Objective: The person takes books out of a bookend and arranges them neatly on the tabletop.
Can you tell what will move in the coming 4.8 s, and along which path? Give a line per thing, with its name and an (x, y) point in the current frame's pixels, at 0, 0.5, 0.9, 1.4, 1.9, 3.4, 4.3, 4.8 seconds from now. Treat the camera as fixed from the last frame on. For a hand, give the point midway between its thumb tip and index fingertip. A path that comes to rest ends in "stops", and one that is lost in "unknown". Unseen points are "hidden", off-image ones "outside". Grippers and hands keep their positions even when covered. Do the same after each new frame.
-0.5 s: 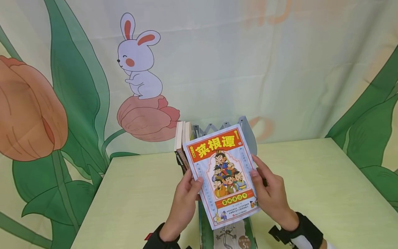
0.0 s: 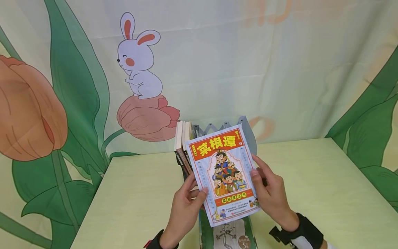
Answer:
light blue book with red and yellow title: (224, 175) (225, 182) (225, 187) (227, 196) (227, 204) (226, 219) (226, 222) (227, 223)
left hand: (200, 172) (199, 176) (199, 180) (198, 185) (199, 190) (199, 204) (200, 211) (200, 212)
right hand: (241, 161) (239, 168) (240, 173) (238, 180) (238, 185) (236, 199) (236, 203) (235, 204)

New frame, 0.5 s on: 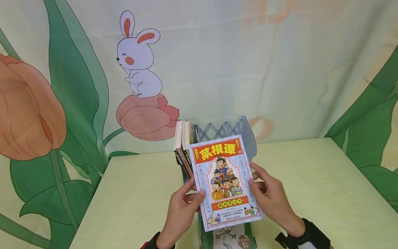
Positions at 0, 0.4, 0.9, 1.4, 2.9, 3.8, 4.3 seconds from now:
light blue book with red and yellow title: (225, 182) (225, 187) (227, 196) (227, 204) (226, 218) (226, 222) (226, 223)
left hand: (198, 176) (198, 180) (198, 185) (199, 189) (199, 204) (200, 210) (200, 212)
right hand: (239, 168) (240, 173) (238, 180) (237, 185) (236, 199) (236, 202) (235, 203)

